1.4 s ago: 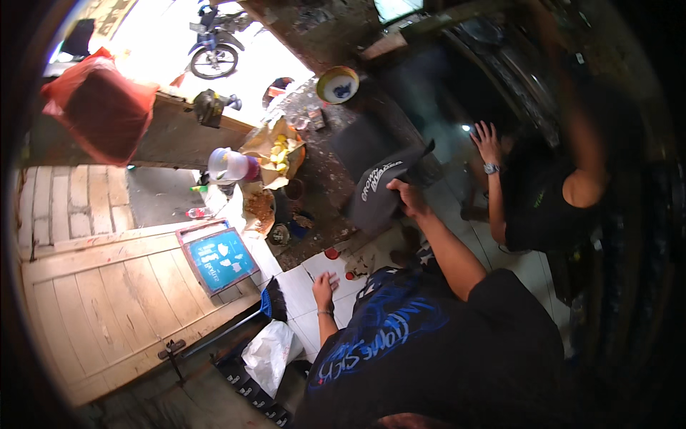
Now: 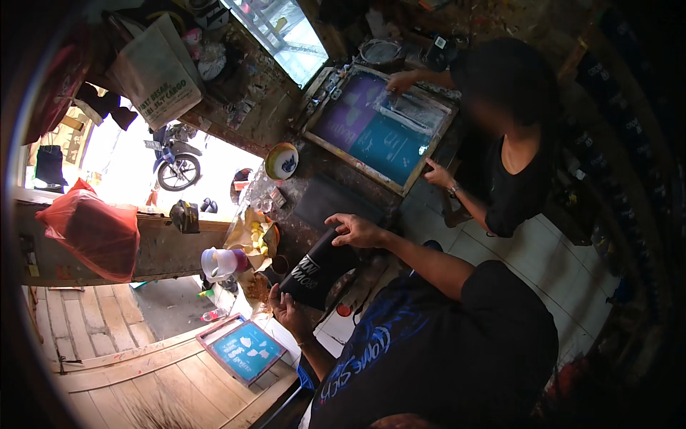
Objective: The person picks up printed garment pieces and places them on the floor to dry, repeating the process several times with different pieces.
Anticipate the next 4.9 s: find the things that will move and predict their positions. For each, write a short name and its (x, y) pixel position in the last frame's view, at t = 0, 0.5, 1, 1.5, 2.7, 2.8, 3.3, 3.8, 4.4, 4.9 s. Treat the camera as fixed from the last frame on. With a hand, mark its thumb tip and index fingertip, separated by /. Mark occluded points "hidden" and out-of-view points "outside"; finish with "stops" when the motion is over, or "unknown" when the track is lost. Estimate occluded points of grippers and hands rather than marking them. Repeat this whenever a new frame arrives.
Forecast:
black fabric panel with white print: (317, 272) (317, 273) (317, 274) (298, 295) (305, 349) (302, 343) (303, 330) (299, 359) (316, 402) outside
black fabric panel with white print: hidden hidden hidden (359, 206) (359, 206) (359, 206) (367, 214) (369, 223) (317, 359) (309, 373)
left hand: (287, 294)/(277, 284) (285, 294)/(279, 285) (282, 295)/(278, 289) (272, 320)/(268, 315) (285, 374)/(280, 372) (284, 370)/(280, 367) (281, 355)/(277, 352) (283, 380)/(278, 378) (311, 420)/(306, 418) outside
right hand: (335, 244)/(327, 225) (335, 243)/(327, 226) (337, 244)/(330, 238) (365, 222)/(365, 224) (348, 237)/(343, 240) (352, 245)/(349, 248) (381, 237)/(385, 240) (377, 226)/(377, 221) (322, 346)/(316, 332) (308, 367)/(301, 362)

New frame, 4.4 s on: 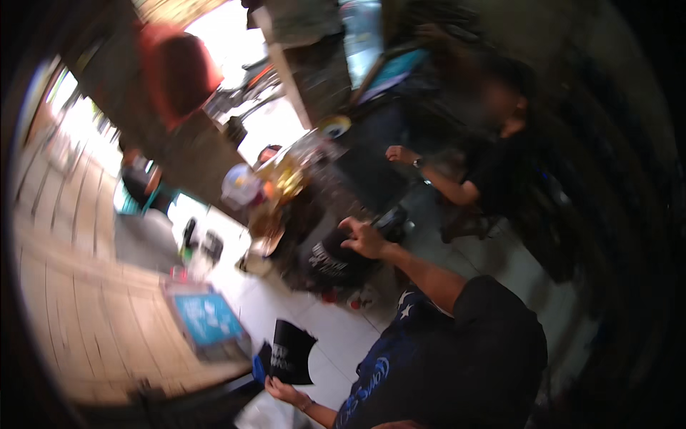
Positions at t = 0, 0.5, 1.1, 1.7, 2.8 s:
black fabric panel with white print: (288, 353) (293, 416) outside outside hidden
black fabric panel with white print: (337, 257) (296, 310) (280, 399) outside hidden
left hand: (273, 374)/(267, 371) outside outside outside unknown
right hand: (350, 239)/(350, 223) (302, 297)/(295, 292) (266, 395)/(264, 391) outside unknown

